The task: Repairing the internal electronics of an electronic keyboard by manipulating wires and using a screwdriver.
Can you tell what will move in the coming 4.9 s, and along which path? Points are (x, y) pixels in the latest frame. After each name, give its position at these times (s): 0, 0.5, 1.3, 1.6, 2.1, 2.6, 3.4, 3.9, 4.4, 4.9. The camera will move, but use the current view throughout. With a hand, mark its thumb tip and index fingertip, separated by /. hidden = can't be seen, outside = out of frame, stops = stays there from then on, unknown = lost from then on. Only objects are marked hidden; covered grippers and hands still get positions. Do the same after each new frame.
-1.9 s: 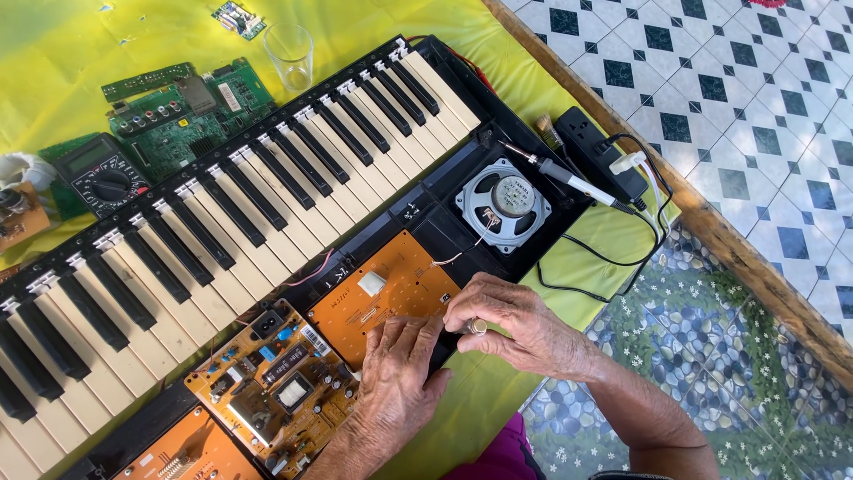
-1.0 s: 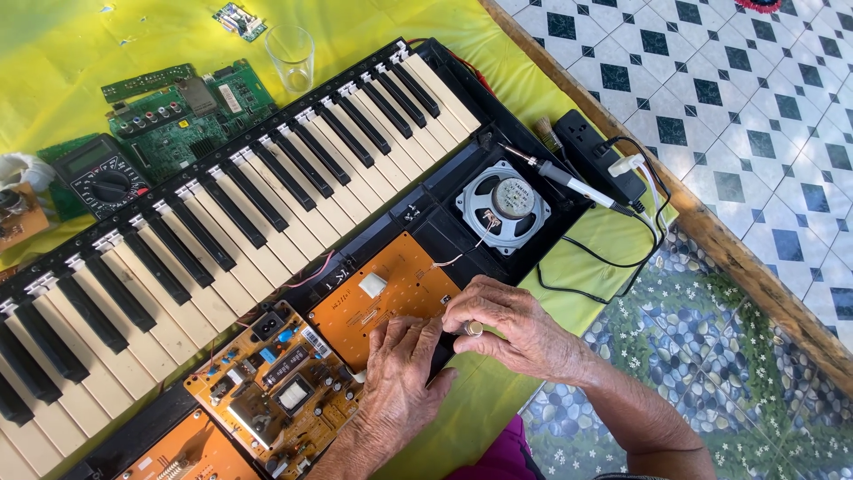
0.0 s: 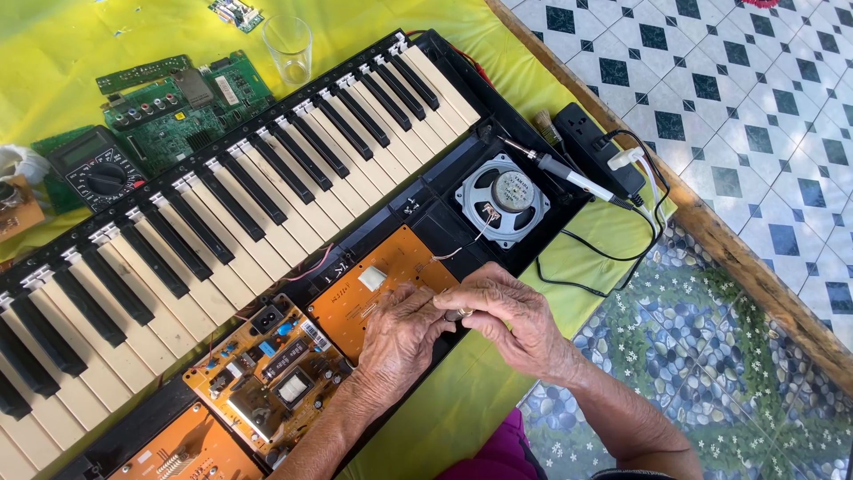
metal screwdriver with brass cap: (460, 312) (460, 314) (463, 321) (463, 313) (463, 322) (458, 321) (459, 333) (463, 328) (470, 319) (458, 319)
right hand: (460, 328)/(444, 303) (442, 332)/(455, 298) (457, 335)/(437, 317) (438, 335)/(447, 310) (460, 334)/(452, 323) (462, 336)/(444, 313) (462, 347)/(451, 338) (448, 352)/(452, 321) (446, 332)/(466, 306) (452, 328)/(456, 308)

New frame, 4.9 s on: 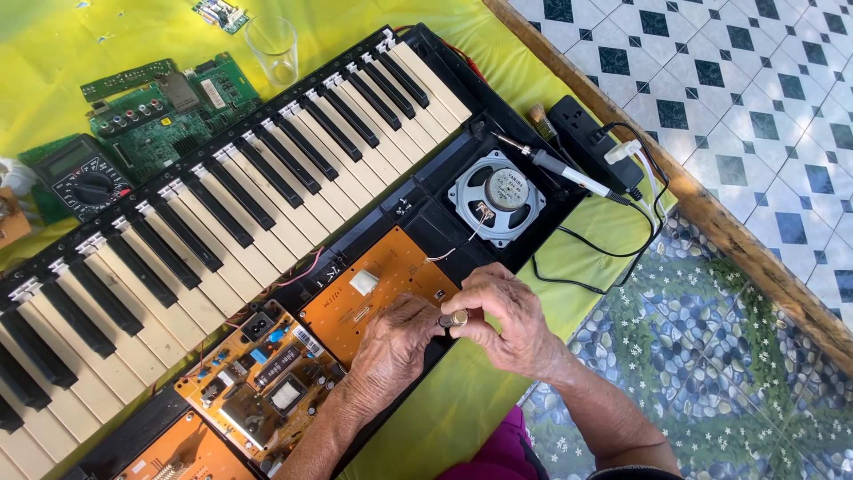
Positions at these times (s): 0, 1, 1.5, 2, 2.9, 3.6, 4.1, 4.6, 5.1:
metal screwdriver with brass cap: (453, 320) (456, 324) (453, 323) (463, 331) (457, 321) (461, 325) (465, 321) (466, 329) (403, 283)
left hand: (432, 332)/(446, 325) (430, 333)/(439, 329) (442, 333)/(438, 320) (436, 332)/(438, 335) (407, 335)/(420, 314) (433, 353)/(416, 318) (432, 353)/(418, 321) (435, 350)/(409, 309) (437, 353)/(411, 308)
right hand: (447, 329)/(450, 309) (432, 335)/(444, 313) (431, 337)/(439, 314) (455, 349)/(443, 325) (442, 327)/(453, 311) (447, 331)/(456, 316) (452, 326)/(461, 309) (452, 336)/(461, 319) (394, 295)/(394, 269)

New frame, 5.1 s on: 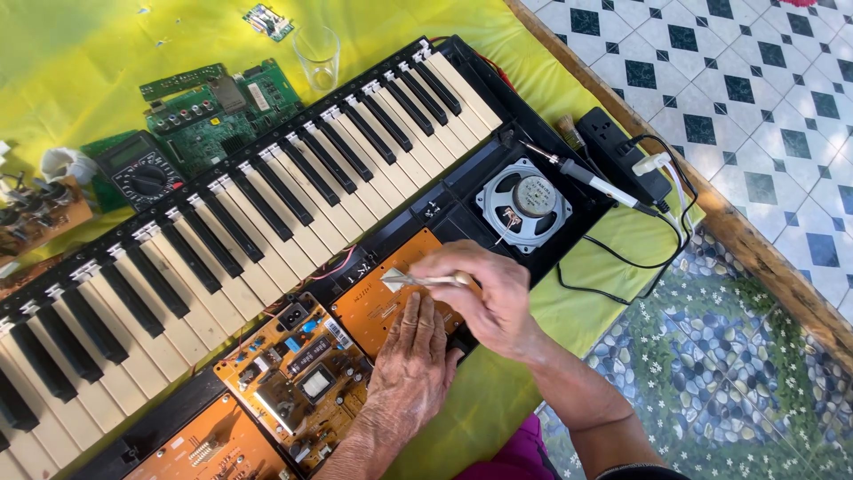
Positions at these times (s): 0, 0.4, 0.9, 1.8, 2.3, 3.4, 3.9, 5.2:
metal screwdriver with brass cap: (437, 280) (394, 269) (390, 270) (478, 280) (529, 301) (529, 299) (520, 300) (520, 289)
left hand: (460, 354)/(437, 308) (447, 355)/(447, 315) (447, 355)/(449, 319) (443, 351)/(450, 323) (448, 328)/(458, 304) (477, 314)/(469, 307) (489, 319)/(485, 315) (473, 304)/(483, 280)
right hand: (428, 291)/(431, 266) (382, 283)/(378, 263) (382, 282)/(375, 265) (483, 297)/(494, 272) (527, 315)/(536, 294) (510, 307)/(510, 292) (491, 312)/(498, 299) (500, 300)/(507, 290)

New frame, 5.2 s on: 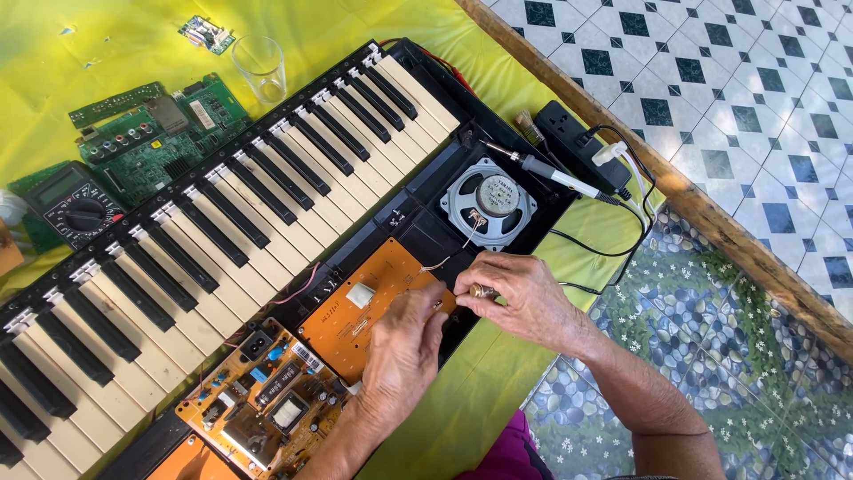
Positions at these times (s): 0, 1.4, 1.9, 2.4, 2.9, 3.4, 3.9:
metal screwdriver with brass cap: (480, 292) (489, 272) (494, 278) (485, 274) (488, 275) (489, 273) (461, 272)
left hand: (435, 311)/(442, 286) (431, 362)/(442, 318) stops
right hand: (461, 304)/(467, 294) (457, 290)/(464, 282) (457, 286)/(467, 282) (463, 288)/(470, 285) (459, 297)/(459, 286) stops

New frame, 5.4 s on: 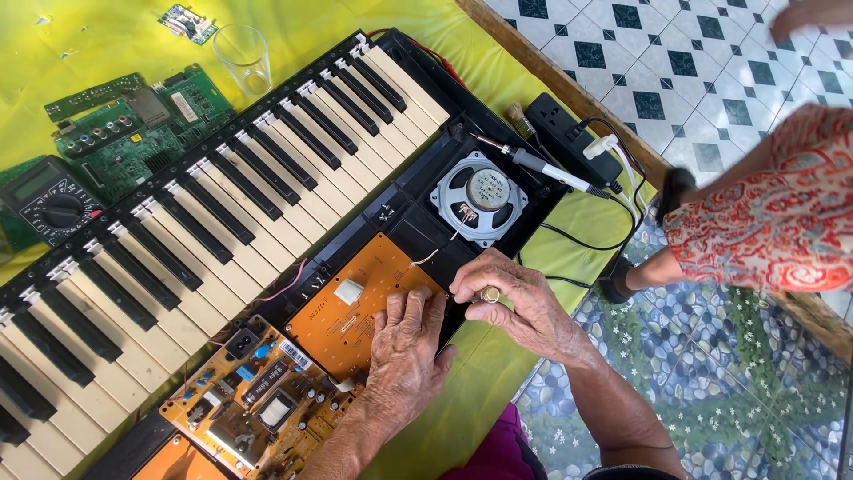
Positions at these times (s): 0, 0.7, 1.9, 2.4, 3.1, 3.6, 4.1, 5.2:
metal screwdriver with brass cap: (484, 295) (484, 298) (483, 283) (470, 293) (466, 298) (471, 302) stops
right hand: (464, 313)/(465, 302) (465, 317)/(465, 307) (457, 296)/(468, 282) (461, 305)/(459, 280) (453, 306)/(457, 283) (462, 303)/(477, 293) (463, 314)/(479, 298) (463, 318)/(463, 301)

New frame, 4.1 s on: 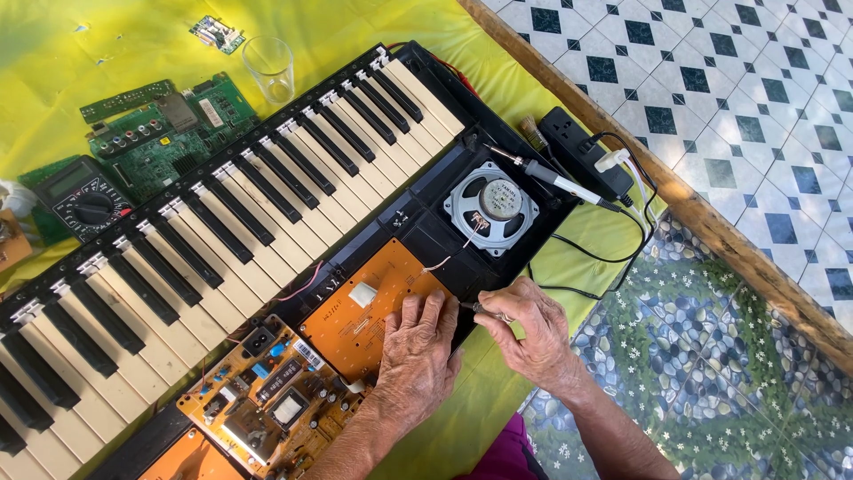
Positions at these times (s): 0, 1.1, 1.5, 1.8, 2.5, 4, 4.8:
metal screwdriver with brass cap: (485, 309) (484, 310) (489, 313) (497, 305) (497, 304) (481, 293) (481, 286)
left hand: (455, 354)/(449, 297) (457, 355)/(451, 299) (457, 355)/(451, 299) (456, 354)/(449, 297) (456, 353)/(449, 298) (453, 352)/(444, 298) (466, 315)/(466, 291)
right hand: (473, 318)/(489, 302) (473, 322)/(474, 305) (476, 322)/(489, 312) (477, 302)/(509, 289) (485, 303)/(505, 291) (476, 302)/(477, 279) (467, 280)/(487, 273)

